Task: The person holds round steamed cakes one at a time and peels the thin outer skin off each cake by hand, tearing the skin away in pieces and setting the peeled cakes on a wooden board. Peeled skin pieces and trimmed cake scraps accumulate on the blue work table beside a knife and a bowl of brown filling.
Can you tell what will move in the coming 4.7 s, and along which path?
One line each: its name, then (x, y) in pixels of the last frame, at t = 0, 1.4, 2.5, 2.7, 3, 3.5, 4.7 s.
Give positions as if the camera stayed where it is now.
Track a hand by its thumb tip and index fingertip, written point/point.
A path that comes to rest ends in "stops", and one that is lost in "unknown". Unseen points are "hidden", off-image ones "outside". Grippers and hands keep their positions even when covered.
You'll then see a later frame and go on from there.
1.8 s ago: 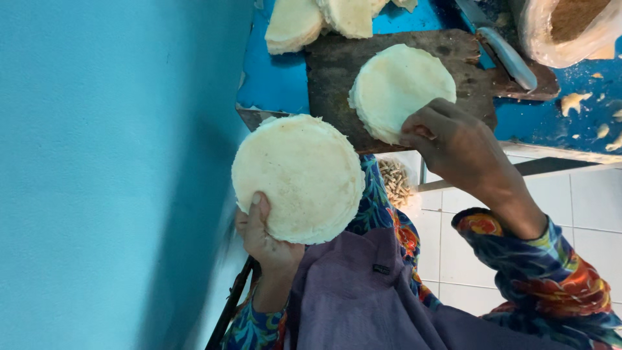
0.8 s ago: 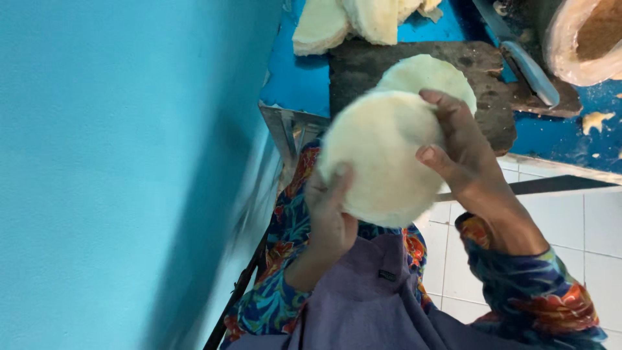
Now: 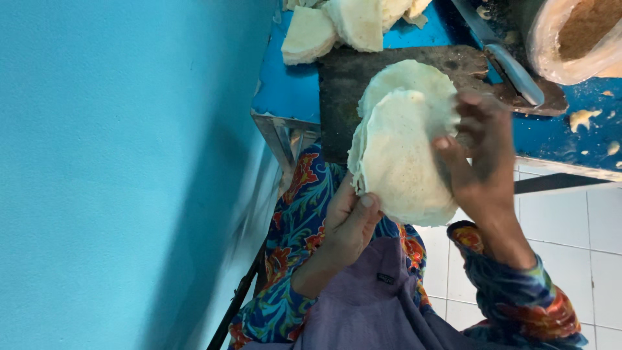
stack of round pale wrappers: (403, 160) (393, 168) (277, 171) (287, 179) (300, 181) (309, 178) (272, 121)
thin round pale wrapper: hidden (427, 163) (480, 78) (420, 105) (418, 105) (419, 115) (391, 147)
left hand: (368, 195)/(373, 157) (373, 186)/(374, 161) (224, 187)/(235, 157) (233, 191)/(245, 163) (249, 192)/(258, 167) (256, 187)/(268, 162) (215, 135)/(232, 115)
right hand: (432, 138)/(454, 103) (461, 150)/(451, 131) (518, 52)/(522, 41) (445, 69)/(449, 58) (437, 87)/(441, 70) (463, 117)/(471, 83) (368, 185)/(370, 177)

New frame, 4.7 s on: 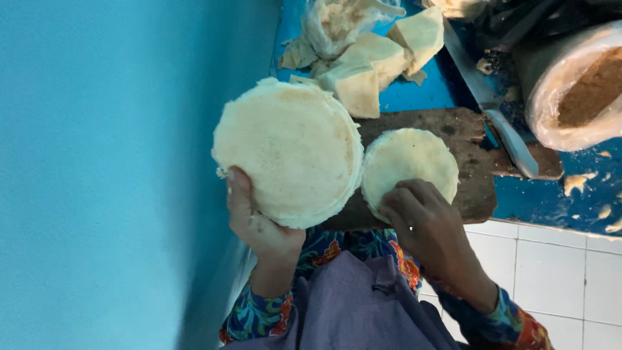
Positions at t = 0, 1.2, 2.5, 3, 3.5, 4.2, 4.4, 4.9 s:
stack of round pale wrappers: (289, 153) (380, 166) (379, 157) (379, 167) (381, 169) (381, 185) (375, 177) (324, 175)
thin round pale wrapper: hidden hidden hidden hidden hidden (390, 171) (403, 165) (457, 156)
left hand: (232, 175)/(246, 146) (371, 209)/(360, 171) (365, 200)/(377, 173) (370, 195)/(373, 165) (377, 202)/(378, 168) (374, 207)/(379, 176) (367, 202)/(374, 172) (306, 207)/(299, 194)
right hand: (386, 211)/(388, 204) (424, 163)/(429, 144) (385, 203)/(384, 196) (400, 184)/(400, 170) (383, 187)/(385, 172) (402, 165)/(404, 160) (428, 152)/(427, 158) (509, 122)/(502, 118)

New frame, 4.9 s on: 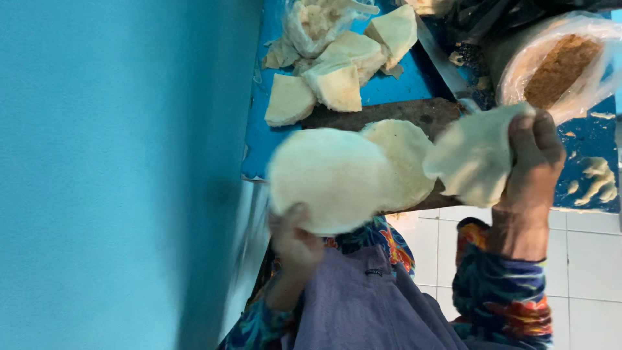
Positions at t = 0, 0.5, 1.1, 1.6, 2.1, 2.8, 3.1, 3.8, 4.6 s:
stack of round pale wrappers: (328, 181) (254, 177) (278, 175) (328, 174) (370, 163) (371, 162) (371, 162) (383, 176) (367, 182)
thin round pale wrapper: (476, 156) (387, 165) (388, 167) (391, 157) stops
left hand: (312, 215)/(304, 203) (235, 212)/(230, 186) (254, 206)/(253, 180) (303, 198)/(300, 176) (372, 214)/(349, 155) (359, 202)/(351, 153) (362, 200)/(352, 154) (372, 199)/(369, 163) (353, 196)/(350, 173)
right hand: (517, 116)/(509, 112) (418, 139)/(415, 123) (420, 148)/(420, 131) (415, 177)/(419, 151) (380, 219)/(387, 193) (375, 220)/(386, 191) (384, 203)/(387, 192) (415, 162)/(403, 163) (421, 148)/(420, 143)

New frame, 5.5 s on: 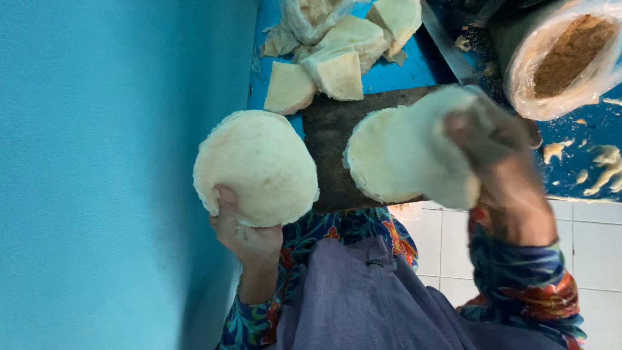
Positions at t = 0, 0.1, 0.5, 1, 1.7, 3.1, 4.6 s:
stack of round pale wrappers: (256, 169) (260, 170) (280, 171) (353, 170) (280, 157) (425, 159) (402, 156)
thin round pale wrapper: (437, 146) (395, 154) (391, 156) (407, 152) (392, 156) (394, 151) (394, 151)
left hand: (217, 192)/(228, 164) (221, 191)/(231, 163) (245, 185)/(252, 163) (311, 175)/(313, 159) (243, 175)/(248, 148) (373, 189)/(383, 172) (380, 185)/(389, 184)
right hand: (456, 127)/(450, 110) (420, 127)/(419, 113) (404, 137)/(407, 118) (445, 134)/(435, 111) (429, 143)/(438, 137) (448, 136)/(451, 103) (399, 200)/(413, 188)

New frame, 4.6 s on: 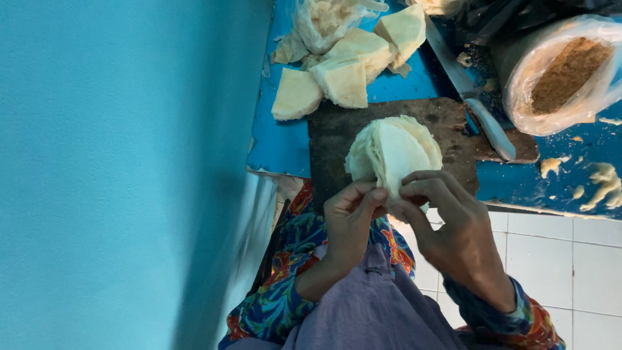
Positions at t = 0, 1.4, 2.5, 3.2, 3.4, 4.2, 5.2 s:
stack of round pale wrappers: (398, 163) (397, 179) (384, 182) (247, 168) (260, 170) (287, 169) (370, 156)
thin round pale wrapper: hidden (413, 170) (430, 175) (413, 150) (390, 156) (395, 160) (397, 157)
left hand: (377, 191)/(386, 190) (405, 205)/(386, 170) (352, 184)/(368, 174) (204, 197)/(209, 156) (216, 192)/(226, 157) (241, 182)/(256, 154) (335, 179)/(359, 158)
right hand: (395, 205)/(408, 193) (419, 196)/(418, 186) (433, 162)/(433, 155) (436, 123)/(426, 115) (411, 140)/(412, 130) (419, 160)/(432, 129) (376, 204)/(379, 185)

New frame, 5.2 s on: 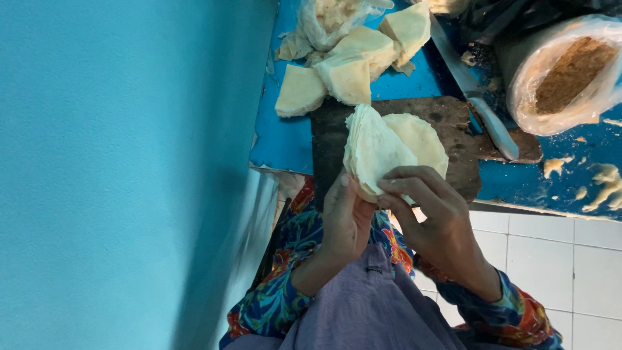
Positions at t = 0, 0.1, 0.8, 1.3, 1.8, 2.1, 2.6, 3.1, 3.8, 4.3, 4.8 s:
stack of round pale wrappers: (376, 156) (377, 156) (375, 165) (389, 184) (280, 171) (286, 174) (306, 168) (400, 172) (395, 177) (392, 171) (397, 164)
thin round pale wrapper: hidden hidden (390, 150) (430, 168) (446, 160) (396, 158) (401, 161) (399, 160) stops
left hand: (341, 178)/(364, 157) (344, 178)/(366, 156) (367, 176)/(372, 156) (361, 186)/(363, 163) (282, 196)/(238, 179) (246, 183)/(248, 157) (269, 174)/(272, 151) (348, 186)/(363, 168) (369, 188)/(382, 178) (376, 191)/(385, 172) (388, 196)/(395, 177)
right hand: (382, 202)/(385, 184) (388, 196)/(388, 184) (406, 169)/(410, 161) (452, 137)/(454, 140) (474, 120)/(469, 117) (422, 142)/(424, 133) (416, 158)/(425, 130) (420, 167)/(427, 125) (416, 187)/(434, 165) (401, 211)/(406, 191) (404, 202)/(407, 190)

